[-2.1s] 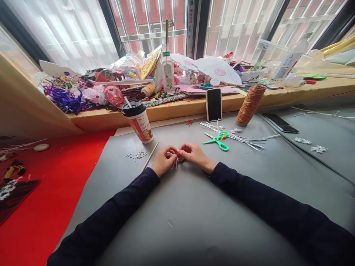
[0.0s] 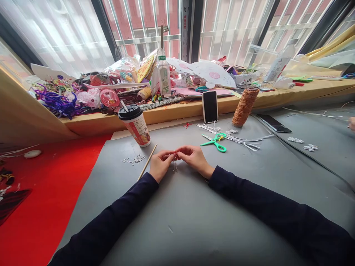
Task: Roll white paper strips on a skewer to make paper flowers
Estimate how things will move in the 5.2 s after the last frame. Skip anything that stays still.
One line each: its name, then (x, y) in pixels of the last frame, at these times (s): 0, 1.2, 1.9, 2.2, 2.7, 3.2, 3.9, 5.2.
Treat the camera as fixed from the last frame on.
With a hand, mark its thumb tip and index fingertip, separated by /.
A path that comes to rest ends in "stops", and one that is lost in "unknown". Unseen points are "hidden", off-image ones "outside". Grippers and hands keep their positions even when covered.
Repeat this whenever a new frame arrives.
left hand: (176, 155)/(177, 153) (177, 158)/(176, 155) (178, 157)/(177, 156) (177, 156)/(177, 155) (174, 154)/(175, 151) (175, 156)/(174, 150) (173, 153)/(174, 152) (171, 154)/(170, 155)

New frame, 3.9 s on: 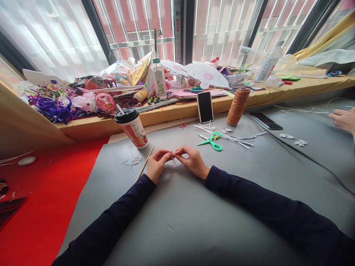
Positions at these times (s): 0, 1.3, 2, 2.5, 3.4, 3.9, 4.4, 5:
right hand: (175, 155)/(176, 155) (176, 156)/(178, 157) (177, 156)/(179, 159) (173, 158)/(174, 156) (173, 157)/(173, 163) (173, 157)/(174, 162) (173, 159)/(173, 164) (175, 155)/(177, 156)

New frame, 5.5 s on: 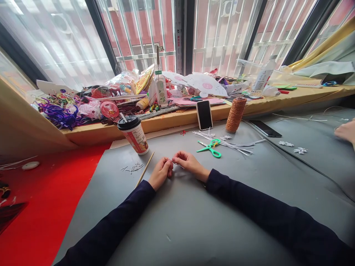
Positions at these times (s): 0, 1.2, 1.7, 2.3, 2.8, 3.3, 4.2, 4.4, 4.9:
folded white paper strip: (172, 161) (171, 163) (182, 159) (180, 160) (174, 159) (172, 159) (175, 162) (173, 160) (170, 159)
left hand: (172, 160)/(172, 165) (171, 166)/(167, 173) (134, 180)/(152, 186) (162, 169)/(159, 180) (167, 157)/(163, 166) (172, 159)/(171, 162) (151, 210)/(155, 216) (176, 166)/(174, 175) (169, 158)/(170, 160)
right hand: (174, 159)/(175, 160) (170, 159)/(175, 159) (178, 154)/(181, 154) (178, 155)/(180, 156) (176, 155)/(177, 155) (174, 156)/(177, 158) (175, 158)/(177, 160) (176, 156)/(178, 157) (175, 159)/(176, 159)

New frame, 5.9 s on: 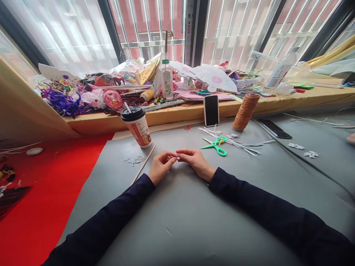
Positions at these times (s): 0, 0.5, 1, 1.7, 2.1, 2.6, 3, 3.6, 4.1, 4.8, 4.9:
right hand: (180, 155)/(177, 152) (178, 158)/(175, 154) (178, 160)/(175, 160) (179, 162)/(174, 161) (179, 161)/(174, 160) (179, 161)/(176, 160) stops

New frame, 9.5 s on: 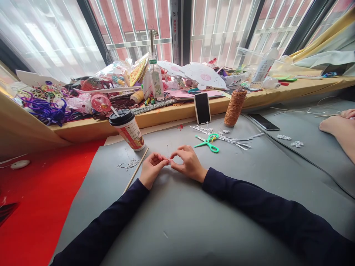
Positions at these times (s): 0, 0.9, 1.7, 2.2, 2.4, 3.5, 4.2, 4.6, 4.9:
left hand: (168, 161)/(162, 160) (169, 161)/(165, 160) (166, 160)/(160, 164) (166, 159)/(161, 161) (170, 162)/(165, 158) stops

